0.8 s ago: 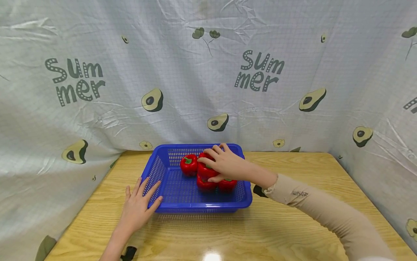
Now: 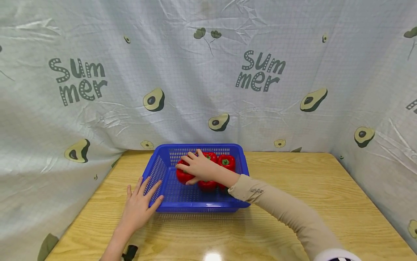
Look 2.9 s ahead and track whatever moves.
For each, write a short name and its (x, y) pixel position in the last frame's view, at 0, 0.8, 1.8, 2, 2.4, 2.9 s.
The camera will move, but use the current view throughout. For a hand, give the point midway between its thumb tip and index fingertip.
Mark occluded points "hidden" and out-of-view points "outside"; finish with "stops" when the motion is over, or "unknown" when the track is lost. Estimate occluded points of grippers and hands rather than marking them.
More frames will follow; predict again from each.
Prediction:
right hand: (178, 176) (178, 180) (179, 183) (179, 183) (181, 181) (191, 175)

